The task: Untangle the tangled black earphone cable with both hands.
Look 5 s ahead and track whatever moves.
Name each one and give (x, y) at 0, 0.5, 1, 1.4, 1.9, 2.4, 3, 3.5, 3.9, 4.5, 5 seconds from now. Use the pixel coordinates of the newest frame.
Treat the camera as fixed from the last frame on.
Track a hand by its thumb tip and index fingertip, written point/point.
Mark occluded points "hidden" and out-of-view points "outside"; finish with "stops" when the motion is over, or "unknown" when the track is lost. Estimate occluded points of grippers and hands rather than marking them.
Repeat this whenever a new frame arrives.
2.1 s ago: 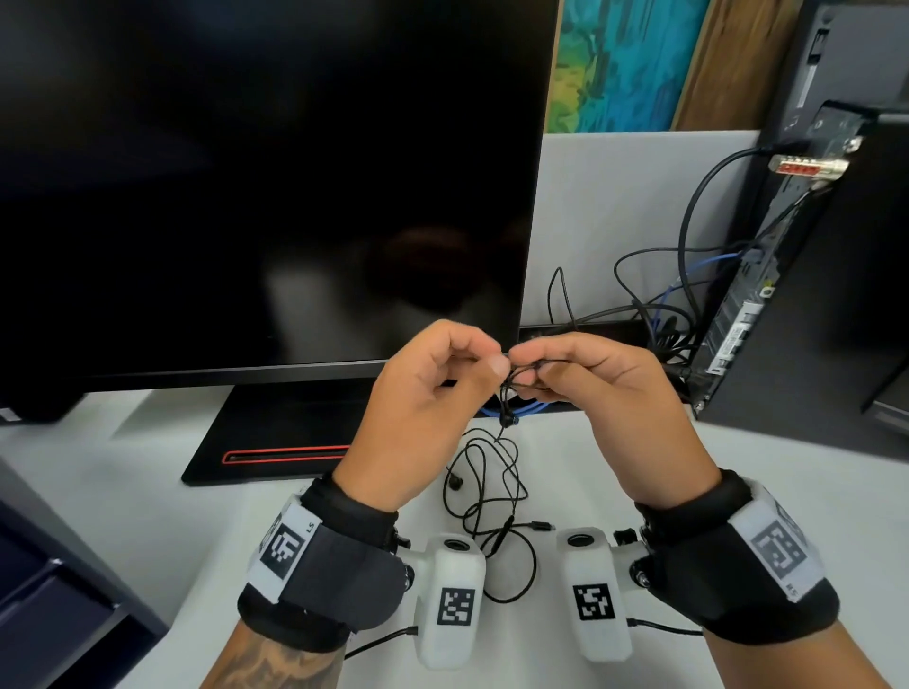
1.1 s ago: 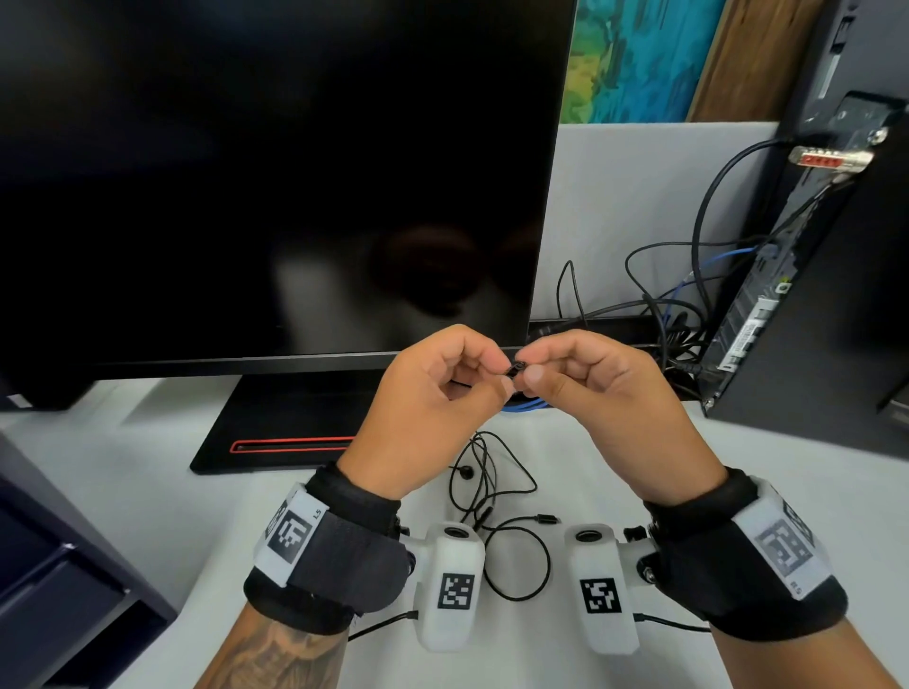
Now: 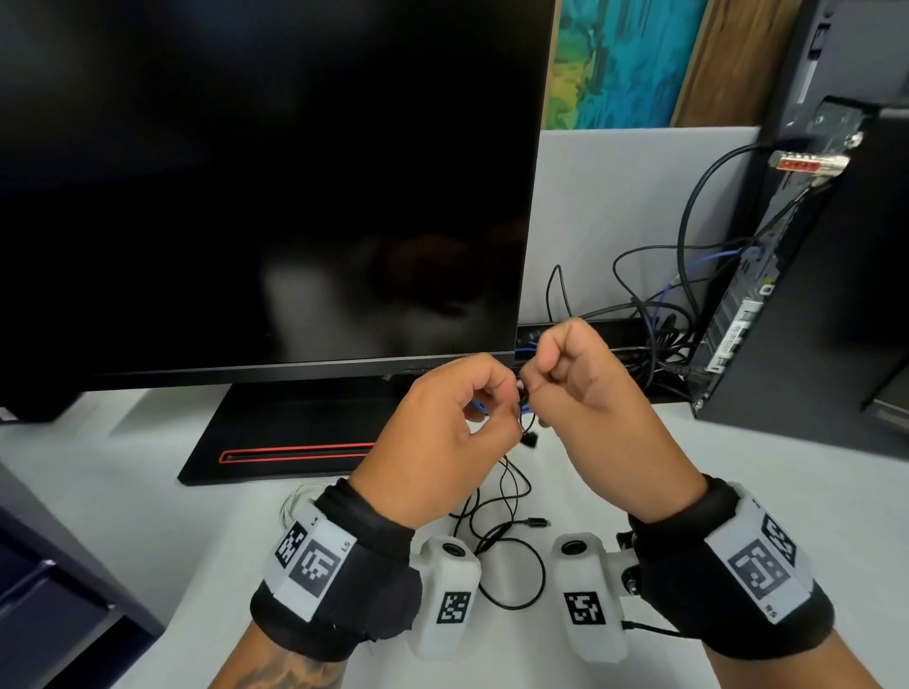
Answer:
black wired earphones: (508, 490) (502, 490) (502, 486) (501, 486) (498, 482) (498, 479) (488, 478) (501, 477) (494, 457) (479, 471) (502, 462)
left hand: (511, 410)/(515, 416) (504, 409)/(511, 413) (496, 400)/(502, 405) (498, 395)/(503, 400) (483, 381)/(490, 386) (484, 384)/(496, 389) (467, 361)/(479, 344) (501, 413)/(508, 382) (446, 390)/(446, 404) (432, 358)/(460, 347) (482, 349)/(464, 362)
right hand: (528, 388)/(541, 377) (515, 410)/(514, 386) (517, 379)/(502, 388) (530, 359)/(524, 360) (527, 373)/(520, 366) (536, 360)/(522, 347) (546, 345)/(565, 322) (570, 331)/(562, 335) (640, 318)/(638, 305) (544, 399)/(552, 409) (521, 371)/(522, 389)

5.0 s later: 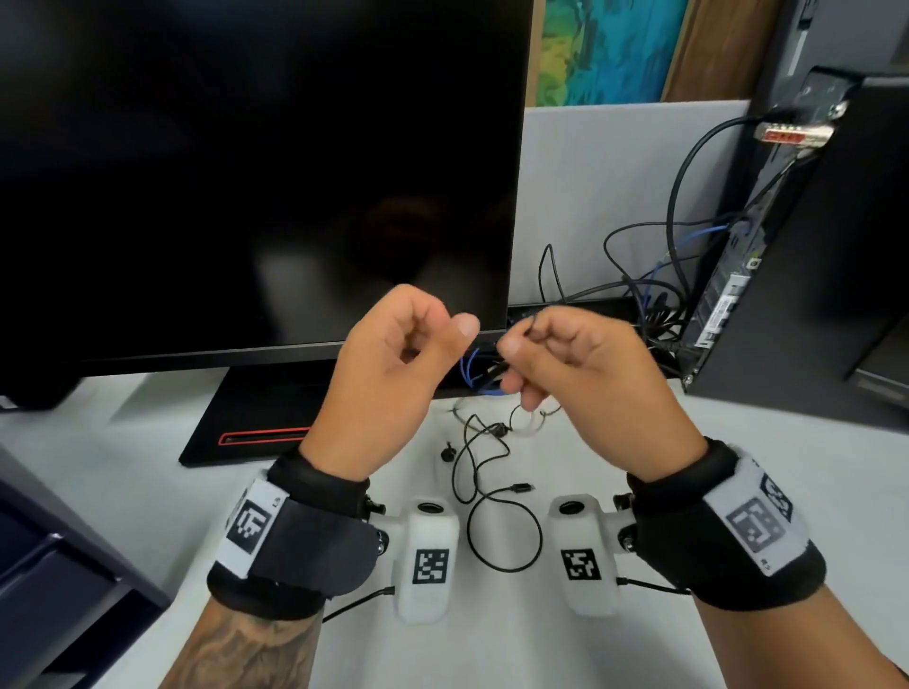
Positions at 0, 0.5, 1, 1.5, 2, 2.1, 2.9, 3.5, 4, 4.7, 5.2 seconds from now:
black wired earphones: (491, 433) (508, 393) (509, 408) (507, 439) (519, 429) (521, 444) (525, 430) (531, 428) (528, 431) (540, 432) (514, 427)
left hand: (470, 323)/(453, 337) (440, 357)/(428, 383) (467, 360)/(487, 373) (472, 349)/(495, 356) (460, 339)/(464, 370) (485, 361)/(491, 385) (489, 340)/(506, 350) (494, 360)/(505, 383) (420, 334)/(432, 356) (530, 397)/(535, 419) (475, 337)/(496, 362)
right hand: (509, 345)/(510, 363) (630, 265)/(620, 309) (523, 319)/(559, 305) (515, 341)/(512, 346) (569, 313)/(560, 299) (512, 341)/(504, 298) (523, 304)/(495, 321) (560, 310)/(554, 273) (549, 353)/(560, 336) (615, 268)/(569, 217) (534, 330)/(538, 271)

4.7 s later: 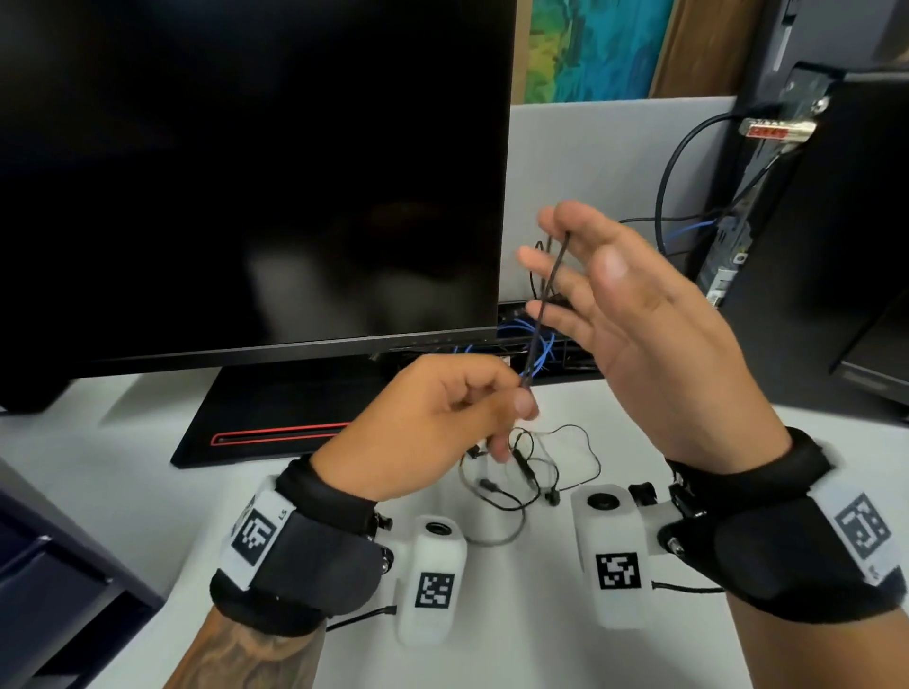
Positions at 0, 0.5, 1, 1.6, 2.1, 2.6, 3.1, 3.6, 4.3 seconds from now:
black wired earphones: (528, 426) (503, 422) (490, 426) (483, 434) (486, 404) (484, 428) (490, 412) (480, 427) (495, 434)
left hand: (520, 393)/(525, 415) (463, 333)/(485, 358) (471, 355)/(471, 392) (473, 351)/(487, 370) (457, 339)/(472, 379) (486, 341)/(494, 377) (446, 327)/(455, 370) (463, 335)/(476, 377) (479, 342)/(490, 385)
right hand: (596, 262)/(555, 213) (523, 326)/(526, 267) (589, 272)/(576, 284) (532, 309)/(535, 326) (581, 289)/(581, 241) (521, 317)/(509, 322) (645, 256)/(627, 214) (545, 293)/(547, 321) (504, 373)/(466, 326)

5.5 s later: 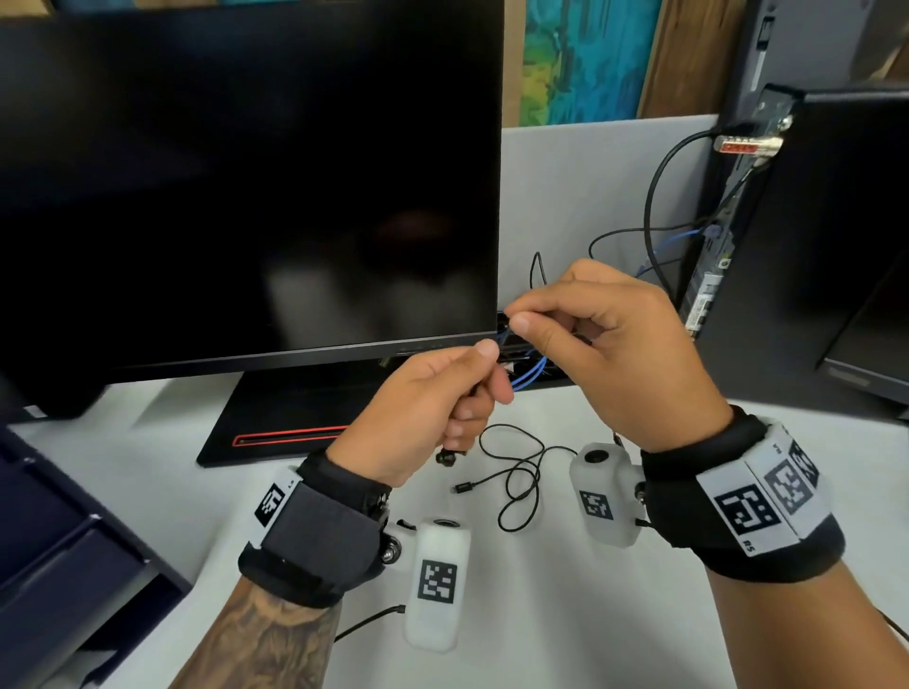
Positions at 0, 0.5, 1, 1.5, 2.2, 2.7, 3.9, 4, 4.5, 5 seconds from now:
black wired earphones: (500, 433) (505, 379) (485, 391) (512, 467) (465, 360) (501, 452) (508, 405) (490, 370) (486, 401) (467, 348)
left hand: (495, 343)/(504, 398) (496, 262)/(532, 256) (474, 300)/(504, 301) (497, 370)/(534, 397) (478, 263)/(512, 256) (499, 345)/(518, 390) (513, 317)/(546, 331) (488, 289)/(521, 287) (500, 351)/(512, 406) (472, 281)/(500, 278)
right hand: (519, 319)/(509, 316) (492, 359)/(475, 395) (483, 434)/(497, 480) (536, 352)/(532, 369) (454, 418)/(430, 451) (533, 346)/(525, 357) (514, 359)/(499, 377) (482, 401)/(481, 439) (522, 369)/(527, 374) (466, 447)/(442, 448)

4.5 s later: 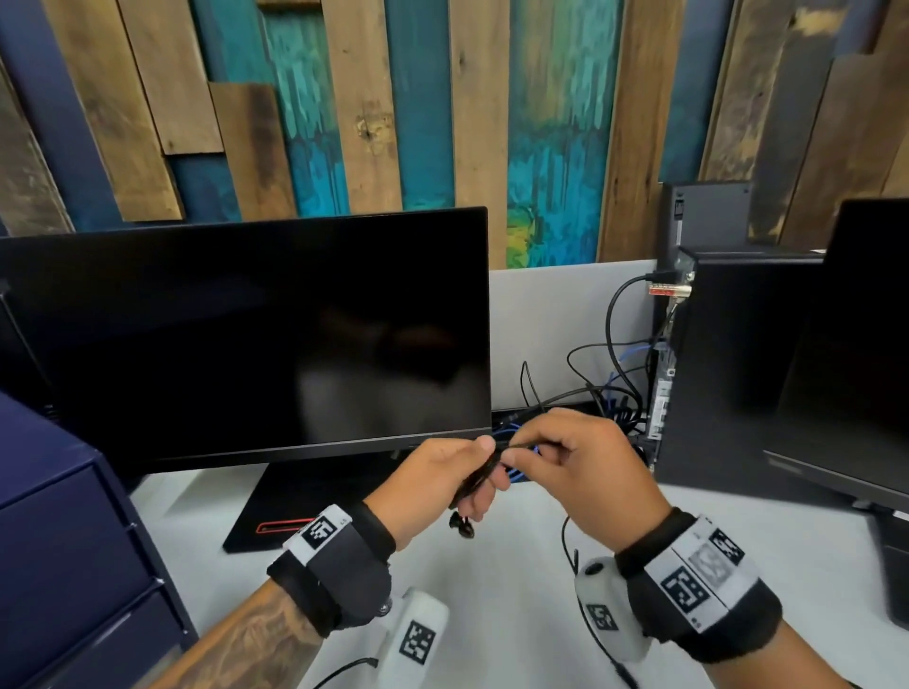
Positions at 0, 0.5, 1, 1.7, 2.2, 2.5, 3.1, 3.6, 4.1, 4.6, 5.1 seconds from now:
black wired earphones: (480, 483) (465, 439) (490, 488) (480, 497) (468, 518) (481, 504) (482, 493) (494, 482) (503, 447) stops
left hand: (491, 442)/(501, 487) (468, 388)/(489, 385) (503, 444)/(517, 490) (494, 432)/(509, 501) (498, 483)/(499, 515) (511, 464)/(508, 493) (498, 458)/(483, 489) (491, 447)/(493, 477) (499, 409)/(502, 443) (499, 411)/(504, 439) (496, 415)/(503, 435)
right hand: (508, 456)/(511, 460) (465, 524)/(445, 525) (531, 443)/(523, 443) (519, 468)/(517, 467) (485, 508)/(498, 517) (504, 491)/(511, 508) (500, 490)/(517, 501) (510, 479)/(529, 495) (544, 417)/(524, 413) (525, 415)/(504, 450) (501, 443)/(508, 457)

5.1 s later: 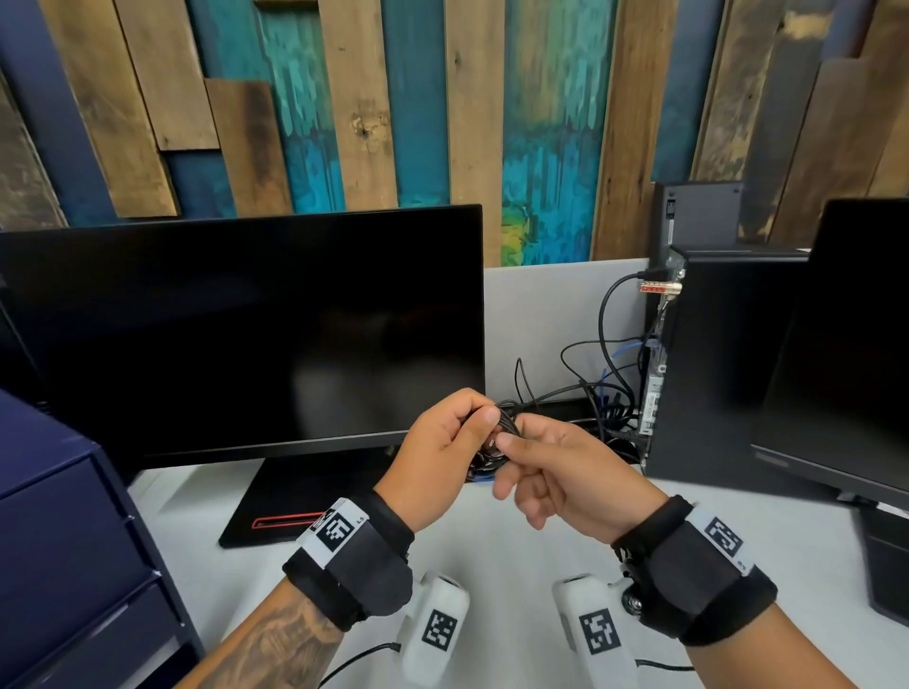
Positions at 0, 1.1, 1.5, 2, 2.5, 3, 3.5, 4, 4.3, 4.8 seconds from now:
black wired earphones: (493, 440) (480, 431) (480, 433) (487, 435) (473, 418) (486, 432) (489, 431) (484, 428) (478, 428) (376, 403)
left hand: (490, 409)/(497, 428) (463, 397)/(478, 416) (471, 402)/(484, 425) (481, 404)/(494, 417) (452, 387)/(468, 399) (474, 397)/(489, 418) (482, 403)/(495, 414) (475, 401)/(490, 412) (465, 398)/(478, 408) (347, 373)/(369, 391)
right hand: (495, 436)/(502, 450) (494, 422)/(512, 394) (486, 441)/(483, 418) (495, 429)/(503, 414) (509, 417)/(498, 412) (510, 427)/(502, 419) (503, 435)/(499, 421) (483, 428)/(492, 415) (497, 423)/(492, 418) (534, 447)/(524, 464)

